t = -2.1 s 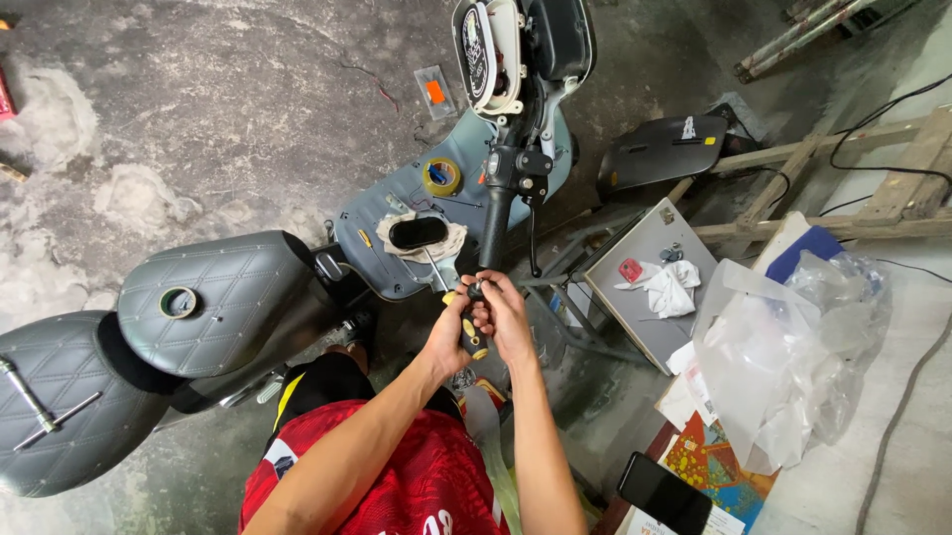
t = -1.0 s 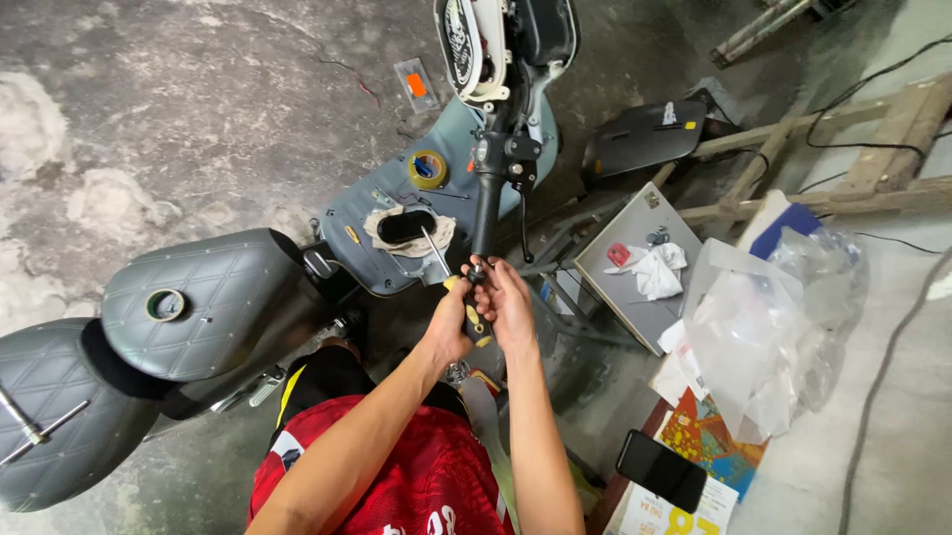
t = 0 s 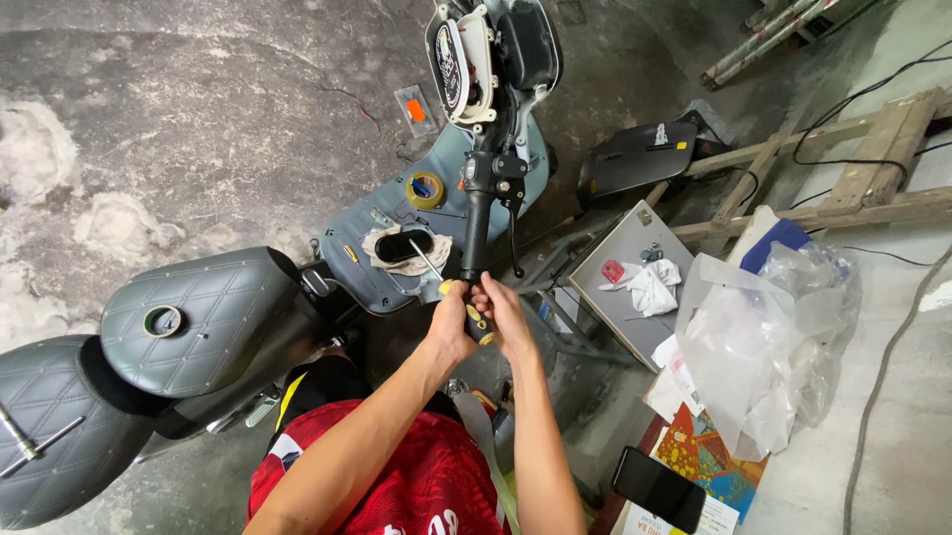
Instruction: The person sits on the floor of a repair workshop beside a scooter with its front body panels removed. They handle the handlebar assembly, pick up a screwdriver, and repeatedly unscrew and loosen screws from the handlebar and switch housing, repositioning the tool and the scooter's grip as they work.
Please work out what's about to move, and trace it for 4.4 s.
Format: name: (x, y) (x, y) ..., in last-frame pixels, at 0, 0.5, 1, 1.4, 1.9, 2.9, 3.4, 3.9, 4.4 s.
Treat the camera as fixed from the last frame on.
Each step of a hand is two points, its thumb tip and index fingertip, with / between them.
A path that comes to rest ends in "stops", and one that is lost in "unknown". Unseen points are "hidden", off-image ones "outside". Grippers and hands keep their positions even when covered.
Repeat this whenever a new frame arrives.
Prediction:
yellow and black screwdriver: (446, 287) (441, 291) (440, 283) (450, 274) (443, 269) (454, 211) (451, 213) (450, 280) (447, 283)
left hand: (468, 281)/(473, 292) (464, 284)/(475, 294) (474, 285)/(471, 282) (477, 281)/(483, 285) (478, 285)/(477, 281) (493, 232)/(471, 234) (486, 234)/(477, 233) (473, 280)/(478, 282) (469, 273)/(480, 282)

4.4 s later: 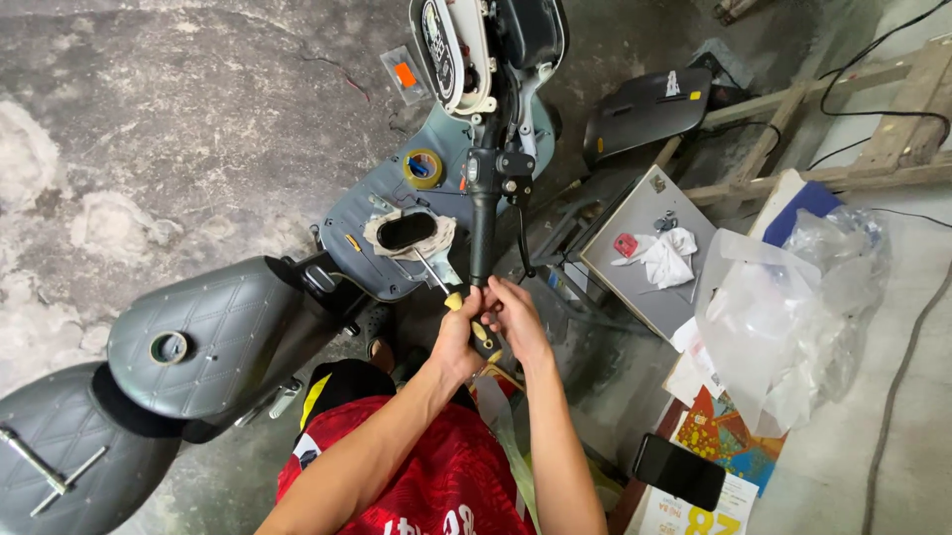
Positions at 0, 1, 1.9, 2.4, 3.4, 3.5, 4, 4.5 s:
yellow and black screwdriver: (452, 300) (450, 301) (446, 286) (430, 293) (307, 276) (300, 273) (291, 278) (329, 312)
black handlebar end cap: (479, 284) (472, 283) (475, 278) (464, 297) (341, 297) (329, 294) (316, 302) (357, 339)
left hand: (475, 287)/(487, 296) (468, 282)/(479, 295) (469, 279)/(475, 292) (460, 293)/(465, 308) (342, 284)/(360, 308) (331, 284)/(350, 301) (320, 290)/(333, 315) (355, 323)/(349, 343)
right hand: (494, 279)/(487, 293) (483, 281)/(474, 283) (478, 283)/(471, 281) (482, 305)/(465, 289) (353, 309)/(336, 281) (337, 307)/(320, 280) (318, 313)/(319, 297) (360, 358)/(369, 338)

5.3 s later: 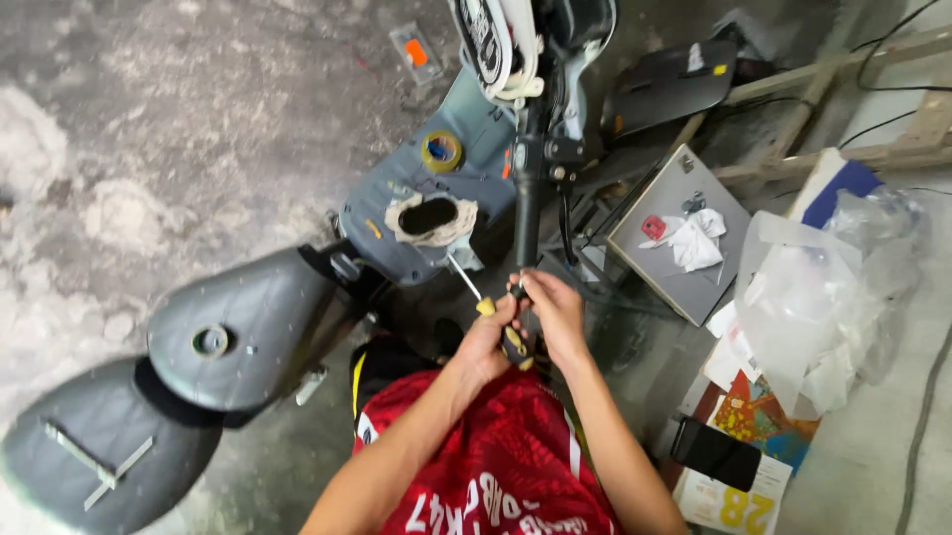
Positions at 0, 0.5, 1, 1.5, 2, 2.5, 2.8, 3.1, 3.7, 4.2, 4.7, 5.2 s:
yellow and black screwdriver: (486, 305) (476, 296) (474, 295) (480, 294) (483, 291) (486, 288) (486, 289) (481, 284) (486, 284) (487, 282) (486, 279) (476, 282)
left hand: (510, 299)/(522, 294) (501, 284)/(514, 285) (500, 283)/(512, 287) (507, 285)/(515, 286) (504, 281)/(517, 290) (518, 282)/(524, 288) (511, 277)/(520, 286) (523, 280)/(519, 280) (515, 279)/(520, 289) (509, 274)/(523, 283) (504, 272)/(515, 284) (515, 288)/(503, 298)
right hand: (529, 279)/(519, 274) (523, 272)/(509, 274) (526, 274)/(528, 269) (526, 277)/(520, 264) (525, 275)/(521, 260) (531, 275)/(524, 254) (527, 275)/(523, 254) (529, 273)/(528, 251) (529, 273)/(533, 245) stops

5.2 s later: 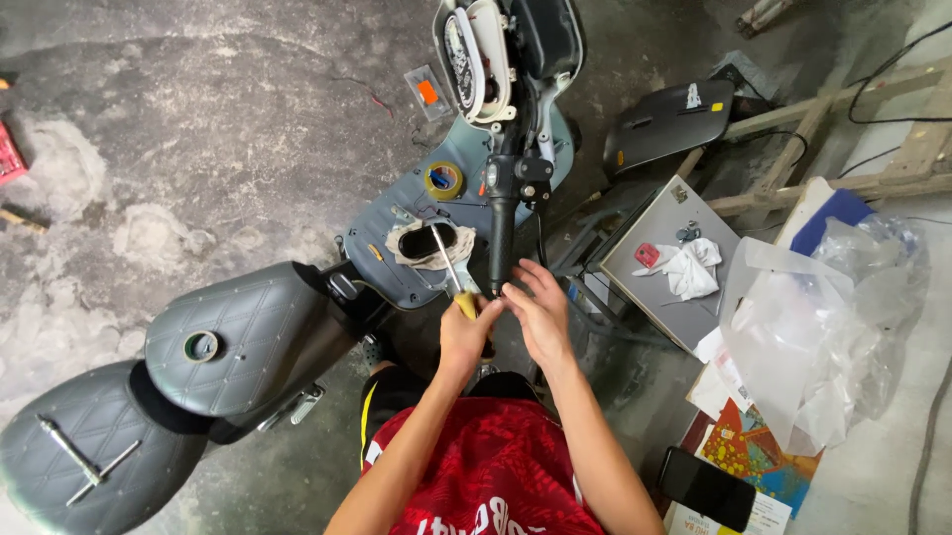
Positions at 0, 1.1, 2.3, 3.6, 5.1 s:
yellow and black screwdriver: (461, 296) (494, 370) (499, 375) (503, 369) (499, 364)
left hand: (498, 302)/(487, 312) (505, 382)/(503, 386) (509, 388)/(510, 393) (515, 380)/(502, 381) (509, 392)/(513, 380)
right hand: (510, 287)/(520, 260) (509, 286)/(518, 263) (516, 290)/(524, 266) (496, 317)/(495, 309) (500, 315)/(483, 315)

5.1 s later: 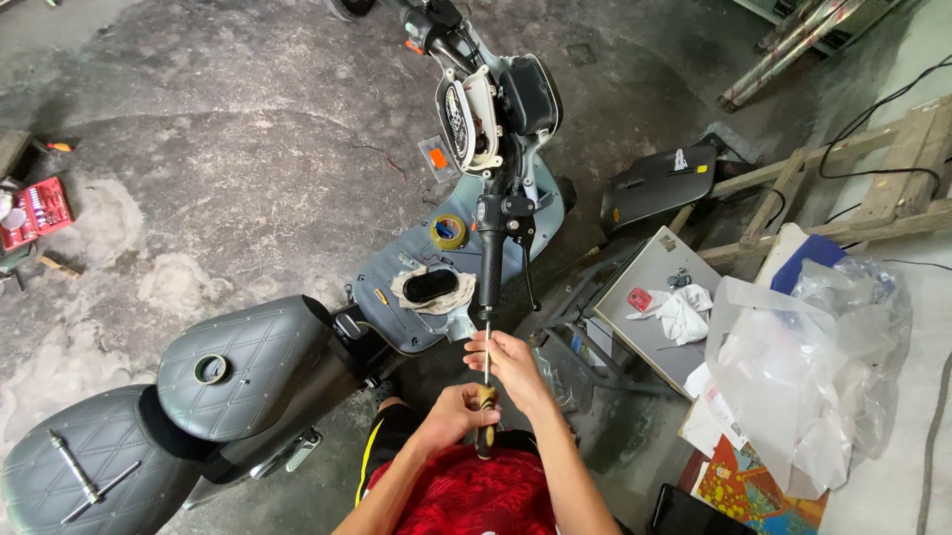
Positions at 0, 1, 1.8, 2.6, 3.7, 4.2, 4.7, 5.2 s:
yellow and black screwdriver: (486, 386) (484, 388) (466, 389) (477, 390) (465, 387) (478, 388) (478, 381) (482, 382)
left hand: (496, 415)/(500, 403) (491, 373)/(485, 380) (488, 371)/(474, 366) (482, 379)/(491, 379) (475, 366)/(488, 367) (484, 370)/(486, 375) (483, 390)/(499, 391) (497, 403)/(501, 397)
right hand: (488, 338)/(472, 338) (469, 341)/(479, 337) (473, 337)/(469, 331) (478, 339)/(470, 333) (476, 333)/(471, 336) (467, 336)/(479, 334) (473, 330)/(478, 330) (476, 327)/(475, 328)

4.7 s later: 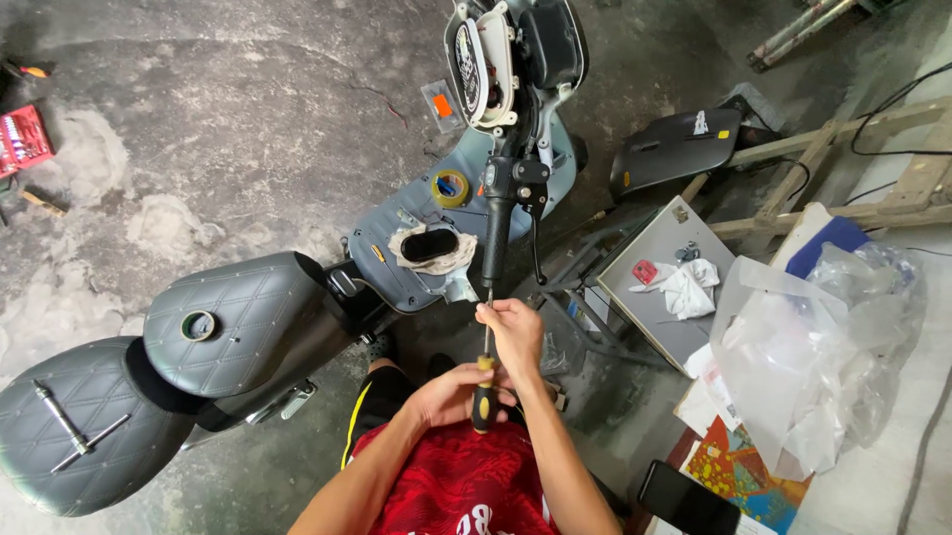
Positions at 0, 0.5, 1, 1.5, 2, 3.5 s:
yellow and black screwdriver: (485, 360) (489, 359) (490, 359) (459, 373) (409, 363) (356, 348)
black handlebar end cap: (489, 284) (489, 284) (489, 284) (491, 288) (496, 298) (493, 306)
left hand: (490, 370)/(506, 370) (503, 380)/(507, 374) (497, 381)/(499, 379) (466, 395)/(464, 387) (411, 384)/(410, 380) (357, 367)/(360, 364)
right hand: (482, 306)/(488, 306) (485, 303)/(484, 303) (485, 303)/(479, 305) (505, 284)/(479, 286) (517, 294)/(482, 291) (522, 307)/(486, 308)

